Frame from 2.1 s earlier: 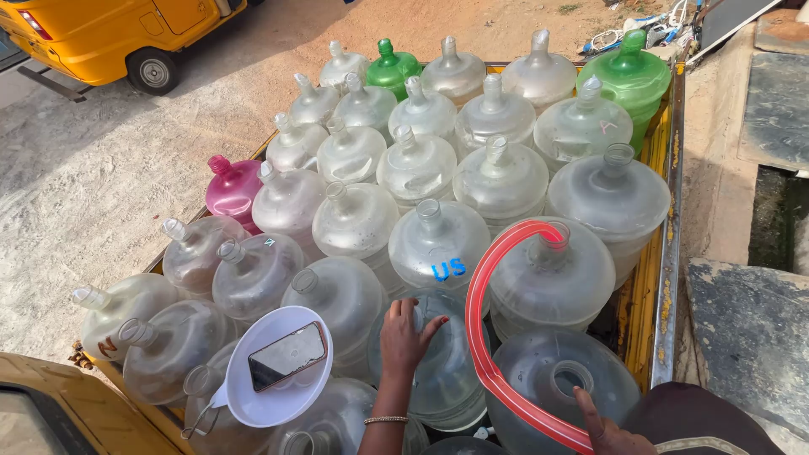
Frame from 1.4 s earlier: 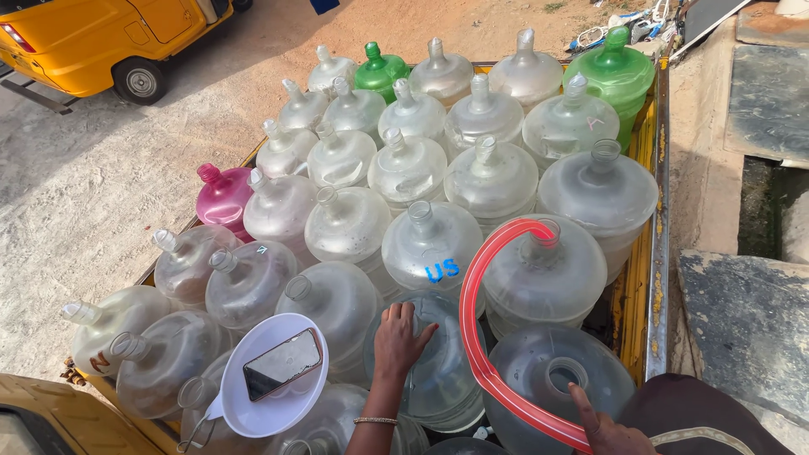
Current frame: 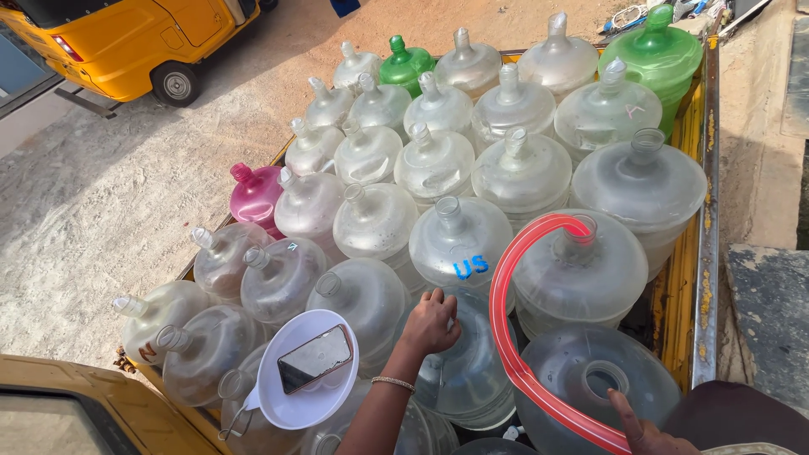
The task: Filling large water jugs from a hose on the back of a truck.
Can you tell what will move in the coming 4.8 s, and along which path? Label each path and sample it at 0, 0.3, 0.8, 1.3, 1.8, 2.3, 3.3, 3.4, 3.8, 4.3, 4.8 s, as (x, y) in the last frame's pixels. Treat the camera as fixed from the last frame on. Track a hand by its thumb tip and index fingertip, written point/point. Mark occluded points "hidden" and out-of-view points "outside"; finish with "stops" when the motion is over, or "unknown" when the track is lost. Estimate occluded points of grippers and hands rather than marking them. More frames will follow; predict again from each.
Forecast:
red hose with white stripes: (507, 354) (504, 359) (507, 368) (503, 367) (503, 364) (501, 365) (500, 368) (502, 370) stops
left hand: (453, 323)/(448, 314) (451, 327)/(448, 321) (467, 305)/(451, 321) (412, 266)/(448, 307) (437, 292)/(441, 327) (510, 293)/(483, 296) (512, 320)/(509, 320) (503, 328)/(510, 335) (501, 337)/(505, 337) (507, 352)/(506, 339) (500, 343)/(502, 338)
right hand: (632, 431)/(615, 391) (629, 441)/(615, 399) outside/(622, 402) outside/(615, 404) outside/(615, 401) outside/(609, 411) outside/(598, 399) outside/(600, 397) outside/(603, 403) outside/(602, 399) outside/(599, 394)

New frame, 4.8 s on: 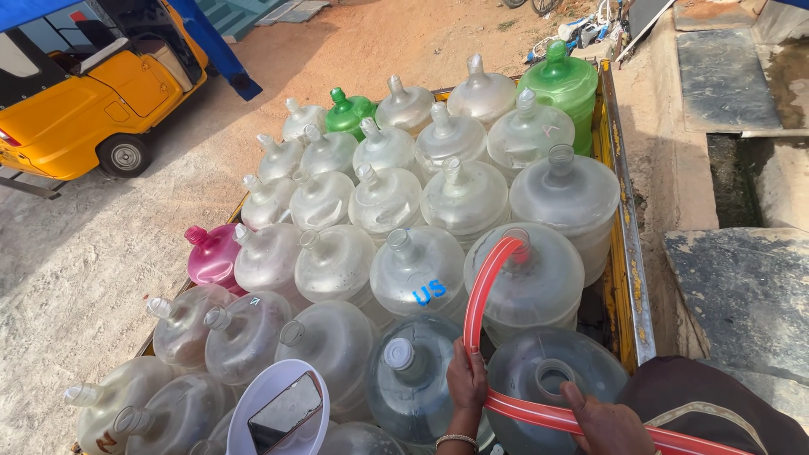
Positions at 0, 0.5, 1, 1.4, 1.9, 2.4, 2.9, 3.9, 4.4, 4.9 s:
right hand: (577, 437)/(570, 378) (576, 440)/(568, 377) (577, 438)/(567, 376) (577, 436)/(568, 378) (578, 434)/(568, 377) (574, 427)/(571, 386) (570, 421)/(569, 380) (569, 423)/(566, 375) (571, 428)/(569, 384) (572, 431)/(567, 383)

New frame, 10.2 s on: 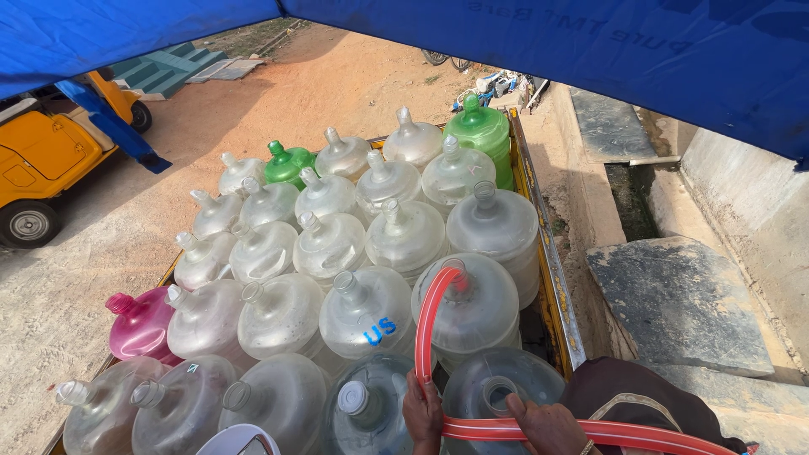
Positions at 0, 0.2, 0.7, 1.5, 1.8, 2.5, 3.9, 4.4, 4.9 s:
left hand: (425, 375)/(426, 370) (437, 379)/(422, 365) (463, 403)/(411, 362) (462, 400)/(414, 362) (448, 390)/(410, 361) (446, 388)/(408, 360) stops
right hand: (526, 435)/(517, 395) (526, 435)/(520, 398) (529, 434)/(521, 397) (528, 441)/(518, 393) (524, 437)/(518, 393) (523, 439)/(513, 388) (518, 417)/(516, 398) stops

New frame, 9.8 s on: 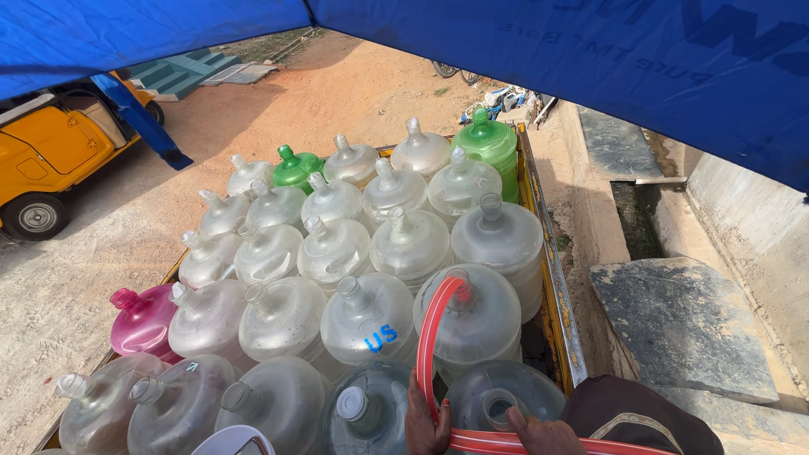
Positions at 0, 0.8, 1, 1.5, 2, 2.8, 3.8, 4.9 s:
right hand: (516, 437)/(521, 416) (515, 438)/(519, 416) (515, 437)/(519, 415) (509, 442)/(519, 412) (514, 441)/(518, 410) (515, 450)/(516, 403) (514, 448)/(510, 402) outside/(517, 394)

